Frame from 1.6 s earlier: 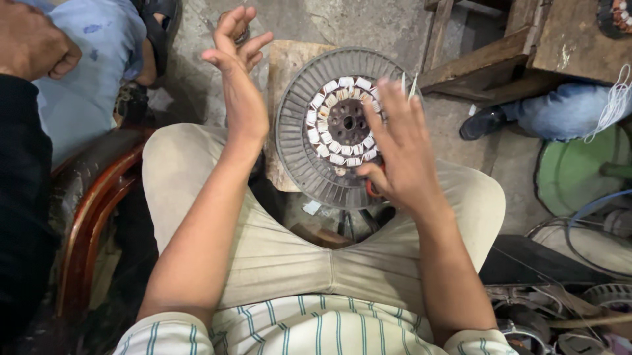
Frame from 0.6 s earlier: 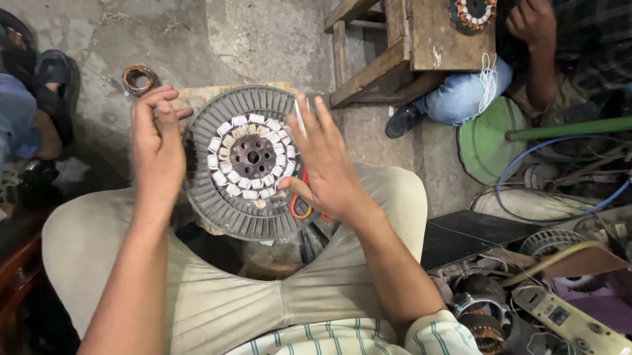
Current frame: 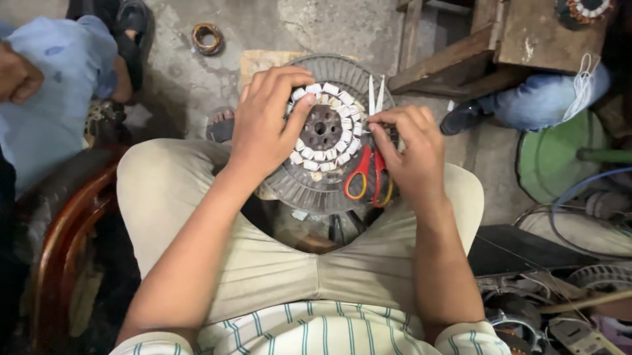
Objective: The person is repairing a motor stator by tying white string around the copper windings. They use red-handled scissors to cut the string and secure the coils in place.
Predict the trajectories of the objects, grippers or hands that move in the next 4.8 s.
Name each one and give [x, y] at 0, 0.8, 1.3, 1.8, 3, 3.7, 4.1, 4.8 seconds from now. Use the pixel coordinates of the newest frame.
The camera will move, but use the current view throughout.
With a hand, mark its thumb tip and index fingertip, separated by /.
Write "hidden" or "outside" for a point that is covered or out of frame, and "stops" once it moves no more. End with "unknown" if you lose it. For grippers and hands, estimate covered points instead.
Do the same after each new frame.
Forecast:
motor stator with white-wrapped coils: [321, 128] [330, 125] [339, 130] [339, 131] [329, 130] stops
white string: [366, 121] [372, 125] hidden hidden [372, 138] stops
left hand: [313, 98]/[308, 80] [324, 99]/[318, 83] [335, 105]/[328, 84] [336, 107]/[326, 84] [322, 101]/[316, 85] stops
right hand: [371, 128]/[376, 117] [374, 133]/[380, 129] [383, 129]/[395, 128] [380, 140]/[388, 115] [377, 143]/[391, 122] [366, 138]/[367, 117] [381, 134]/[395, 117] [375, 134]/[388, 125]

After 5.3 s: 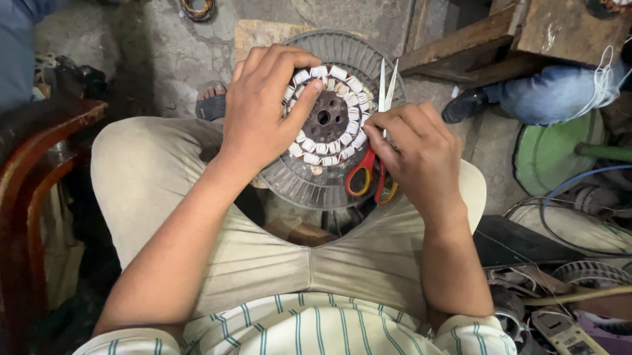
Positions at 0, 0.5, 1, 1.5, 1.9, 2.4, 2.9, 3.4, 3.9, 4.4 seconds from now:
motor stator with white-wrapped coils: [324, 116] [324, 115] [324, 116] [332, 117] [332, 117] [332, 117] [325, 118] [327, 105] [332, 104] [335, 103]
red-handled scissors: [379, 136] [379, 136] [379, 136] [379, 136] [379, 136] [379, 136] [382, 139] [383, 200] [374, 200] [374, 202]
white string: [367, 124] [370, 126] [372, 127] [382, 127] [389, 138] [377, 125] stops
left hand: [318, 86]/[312, 65] [319, 84]/[312, 65] [320, 85]/[311, 65] [360, 125]/[362, 116] [361, 137]/[358, 129] [365, 114]/[368, 99] [359, 125]/[361, 107] [356, 127]/[363, 97] [360, 124]/[366, 96] [363, 123]/[368, 95]
right hand: [368, 128]/[375, 123] [364, 130]/[369, 129] [380, 123]/[388, 118] [389, 133]/[403, 130] [396, 143]/[406, 139] [390, 147]/[402, 145] [365, 148]/[394, 115] [386, 191]/[380, 199] [373, 186]/[373, 197] [372, 189]/[373, 199]

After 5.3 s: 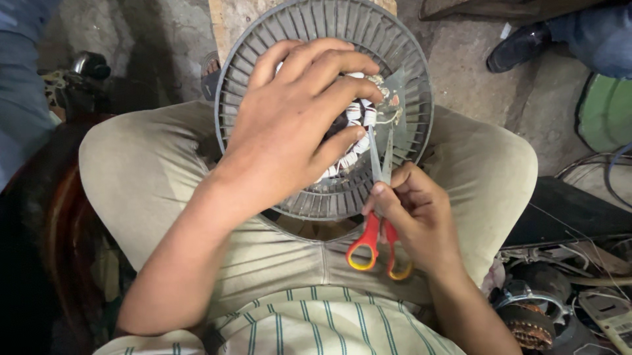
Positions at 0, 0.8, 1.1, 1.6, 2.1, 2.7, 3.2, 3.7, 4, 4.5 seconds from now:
motor stator with white-wrapped coils: [328, 118] [325, 125] stops
red-handled scissors: [381, 199] [371, 211] [389, 205] [382, 206] [389, 213] [386, 211] [389, 210] [398, 189] [396, 185] [407, 226]
left hand: [361, 134]/[369, 98] [363, 140]/[370, 102] [358, 146]/[366, 106] stops
right hand: [380, 190]/[386, 198] [370, 213]/[378, 216] [387, 195]/[391, 201] [380, 193]/[382, 201] [386, 196]/[386, 204] [384, 194]/[384, 206] [386, 193]/[386, 203] [390, 188]/[407, 189] [387, 181]/[396, 183] [410, 207]/[408, 213]

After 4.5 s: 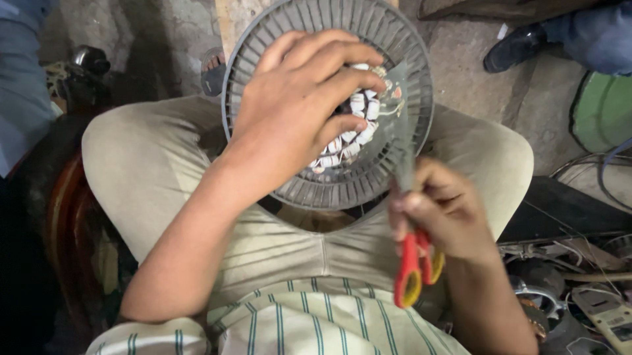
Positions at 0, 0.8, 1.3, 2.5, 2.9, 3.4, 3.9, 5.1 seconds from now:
motor stator with white-wrapped coils: [330, 111] [321, 109] [330, 108] [308, 108] [309, 106] [295, 122] [271, 122] [297, 109]
red-handled scissors: [409, 209] [398, 126] [386, 118] stops
white string: [391, 112] [391, 112] [385, 114] hidden [375, 110] [356, 132] [320, 129] [373, 104]
left hand: [362, 129]/[370, 90] [366, 111]/[356, 99] [334, 95]/[333, 86] [356, 150]/[327, 93] [350, 149]/[343, 66] [332, 174]/[287, 72] [302, 181]/[249, 57] [330, 186]/[297, 55]
right hand: [412, 189]/[409, 196] [398, 103]/[413, 99] [389, 115]/[397, 104] [390, 118]/[400, 101] [380, 118]/[387, 104] [364, 141]/[366, 116] [335, 123]/[344, 128] [383, 107]/[388, 109]

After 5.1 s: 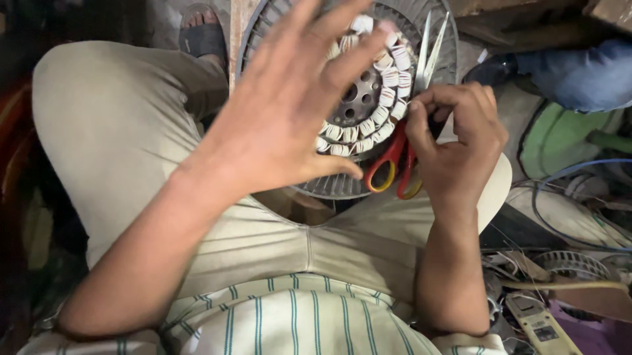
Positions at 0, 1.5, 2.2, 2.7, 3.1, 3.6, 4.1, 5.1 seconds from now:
white string: [410, 103] [400, 124] [394, 115] [396, 124] [394, 119] [395, 118] [397, 130] [402, 109]
left hand: [355, 181]/[384, 27] [362, 153]/[356, 55] [353, 163]/[354, 52] [362, 167]/[355, 40] [354, 159]/[352, 46] [350, 158]/[354, 44] [351, 166]/[354, 42] [349, 167]/[354, 47]
right hand: [417, 107]/[426, 111] [402, 125]/[428, 123] [406, 119]/[408, 103] [408, 132]/[414, 122] [402, 124]/[411, 120] [399, 120]/[409, 117] [405, 135]/[414, 130] [406, 118]/[416, 110]

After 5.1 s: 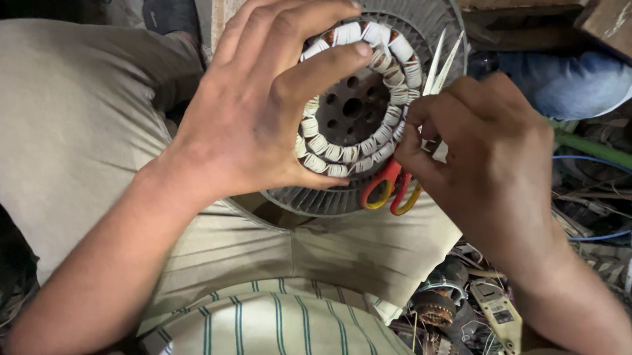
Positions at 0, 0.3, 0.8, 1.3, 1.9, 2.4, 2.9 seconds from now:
right hand: [410, 130]/[423, 124] [419, 135]/[427, 134] [416, 132]/[423, 123] [418, 130]/[417, 120] [418, 132]/[418, 121] [429, 131]/[432, 118] [407, 125]/[416, 126]

